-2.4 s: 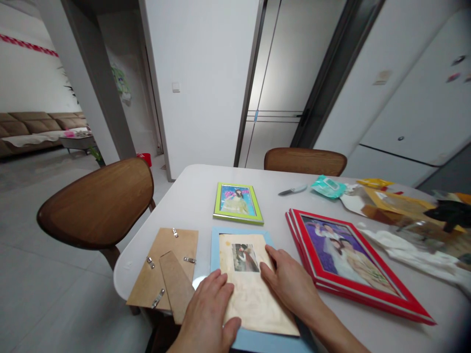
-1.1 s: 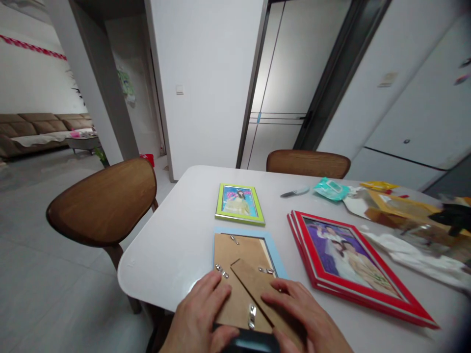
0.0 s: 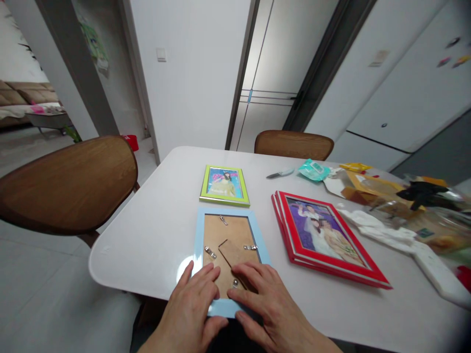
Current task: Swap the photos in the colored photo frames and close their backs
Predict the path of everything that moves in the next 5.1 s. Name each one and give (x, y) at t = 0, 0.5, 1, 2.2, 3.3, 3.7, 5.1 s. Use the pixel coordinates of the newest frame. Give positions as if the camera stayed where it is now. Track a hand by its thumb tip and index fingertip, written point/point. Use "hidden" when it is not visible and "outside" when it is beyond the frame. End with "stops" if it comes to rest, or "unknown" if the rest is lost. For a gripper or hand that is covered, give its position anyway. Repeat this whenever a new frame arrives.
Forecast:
light blue photo frame: (231, 255) (231, 255) (231, 255) (231, 255) (231, 255) (231, 255) (308, 206)
left hand: (219, 319)/(221, 304) (219, 318)/(220, 305) (219, 317)/(220, 306) (216, 268)/(214, 254) (212, 267)/(211, 254) (211, 266)/(211, 255) (344, 259)/(288, 212)
right hand: (241, 315)/(227, 298) (257, 248)/(250, 246) (256, 249)/(250, 252) (210, 220)/(207, 220) (222, 200)/(225, 197) (223, 199)/(226, 196) (305, 220)/(290, 215)

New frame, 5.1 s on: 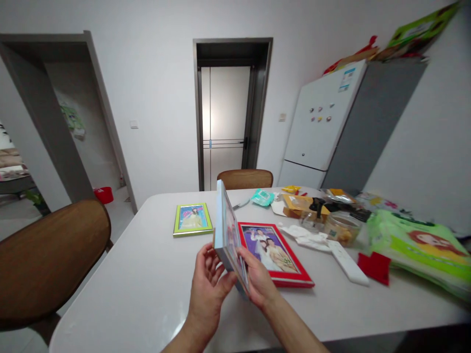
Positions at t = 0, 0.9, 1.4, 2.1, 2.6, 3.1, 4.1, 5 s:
light blue photo frame: (230, 238) (259, 239) (253, 235) stops
pink portrait photo with cream back: (233, 235) (259, 237) (253, 233) stops
lime green photo frame: (193, 219) (193, 219) (193, 219) (192, 220) (191, 232) (182, 240) (182, 267) (183, 269)
photo of woman in yellow dress: (193, 218) (193, 218) (193, 218) (193, 219) (192, 231) hidden hidden hidden
left hand: (233, 269)/(216, 245) (246, 268)/(244, 245) (197, 239)/(195, 233) unknown
right hand: (237, 248)/(230, 246) (275, 239)/(272, 239) (213, 246)/(213, 234) (207, 234)/(210, 230) (206, 230)/(209, 228) (184, 231)/(181, 222) (186, 285)/(181, 277) (164, 267)/(164, 268)

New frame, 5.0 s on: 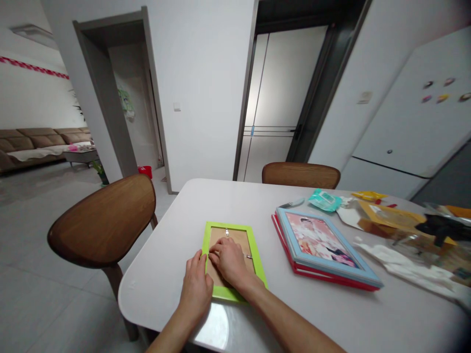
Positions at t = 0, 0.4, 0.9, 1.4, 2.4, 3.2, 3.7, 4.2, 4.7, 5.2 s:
lime green photo frame: (232, 259) (232, 259) (232, 259) (232, 259) (232, 259) (232, 259) (239, 260) (240, 256) (249, 264) (246, 264)
smaller brown backing board with stand: (232, 257) (232, 257) (232, 257) (232, 257) (232, 258) (183, 251) (173, 260) (169, 261) stops
photo of woman in yellow dress: hidden hidden hidden hidden hidden (234, 259) (238, 258) (239, 236) (211, 261) (212, 261)
left hand: (203, 276)/(207, 255) (203, 276)/(207, 255) (205, 279)/(209, 256) (205, 278)/(210, 257) (209, 278)/(211, 257) (167, 253)/(171, 256) (168, 259)/(167, 248) (249, 249)/(238, 223) (182, 266)/(181, 245) (199, 281)/(205, 258)
right hand: (211, 252)/(210, 252) (228, 250)/(225, 245) (250, 252)/(244, 253) (235, 238)/(230, 238) (232, 271)/(232, 258) (248, 249)/(248, 239) (260, 255)/(256, 239) (259, 250)/(260, 231) (269, 262)/(268, 248) (245, 263)/(241, 250)

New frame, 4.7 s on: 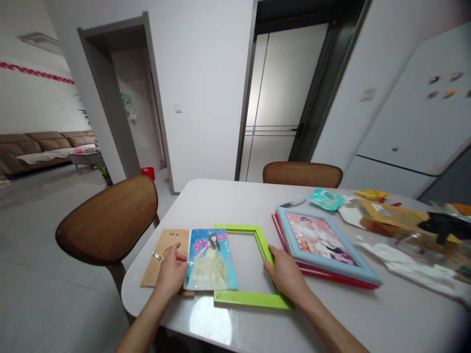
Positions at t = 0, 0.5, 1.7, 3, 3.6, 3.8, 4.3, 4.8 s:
lime green photo frame: (247, 262) (238, 258) stops
smaller brown backing board with stand: (168, 257) (168, 257) (168, 257) (168, 257) (171, 258) (171, 260) (231, 248) (240, 254)
photo of woman in yellow dress: (211, 259) (211, 258) (245, 246) (241, 255) (241, 256) (241, 256) (241, 256) hidden
left hand: (183, 264)/(182, 243) (199, 278)/(205, 255) (228, 250)/(220, 236) (233, 273)/(237, 260) (163, 289)/(160, 262) (166, 286)/(162, 261) (222, 270)/(214, 239) (241, 286)/(233, 257)
right hand: (268, 260)/(267, 246) (244, 260)/(240, 248) (256, 245)/(250, 230) (253, 253)/(255, 245) (172, 290)/(180, 267) (177, 280)/(178, 256) (250, 261)/(240, 248) (263, 273)/(252, 261)

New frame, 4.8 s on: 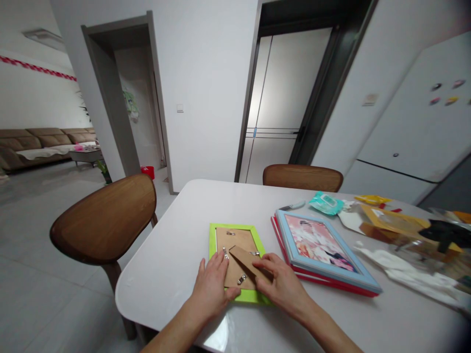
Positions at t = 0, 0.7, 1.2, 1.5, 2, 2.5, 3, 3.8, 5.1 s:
lime green photo frame: (238, 260) (238, 260) (238, 260) (238, 260) (238, 260) (238, 260) (238, 260) (231, 259) (342, 239)
left hand: (238, 291)/(231, 259) (230, 288)/(227, 278) (230, 304)/(224, 279) (229, 306)/(223, 286) (228, 305)/(221, 288) (226, 304)/(221, 290) (225, 305)/(220, 290) (226, 309)/(223, 286) (306, 242)/(303, 242)
right hand: (261, 277)/(249, 265) (249, 282)/(241, 271) (242, 295)/(230, 288) (252, 266)/(244, 260) (252, 253)/(249, 257) (219, 253)/(217, 256) (219, 247)/(215, 247) (229, 224)/(231, 227) (355, 239)/(348, 231)

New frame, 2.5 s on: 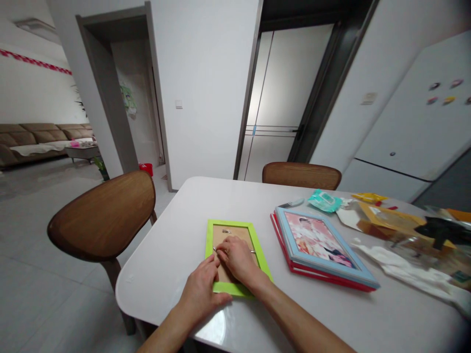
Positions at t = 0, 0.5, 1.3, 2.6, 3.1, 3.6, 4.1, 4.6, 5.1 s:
light blue photo frame: (319, 242) (319, 242) (319, 242) (319, 242) (295, 240) (222, 215) (229, 218) stops
lime green photo frame: (235, 256) (235, 256) (235, 256) (340, 235) (301, 230) (222, 208) stops
photo of woman in yellow dress: hidden hidden hidden (333, 232) (299, 228) (222, 207) stops
stack of red photo frames: (316, 253) (316, 253) (316, 253) (316, 253) (296, 253) (222, 228) (226, 231) stops
left hand: (227, 300)/(222, 285) (226, 300)/(221, 286) (228, 304)/(224, 282) (307, 239)/(304, 238) (285, 246)/(279, 233) unknown
right hand: (220, 250)/(217, 252) (219, 243)/(216, 244) (230, 221)/(231, 224) (355, 236)/(348, 227) (323, 245)/(309, 238) (236, 211)/(237, 208) (241, 205)/(257, 174) (250, 199)/(241, 212) (239, 195)/(238, 222)

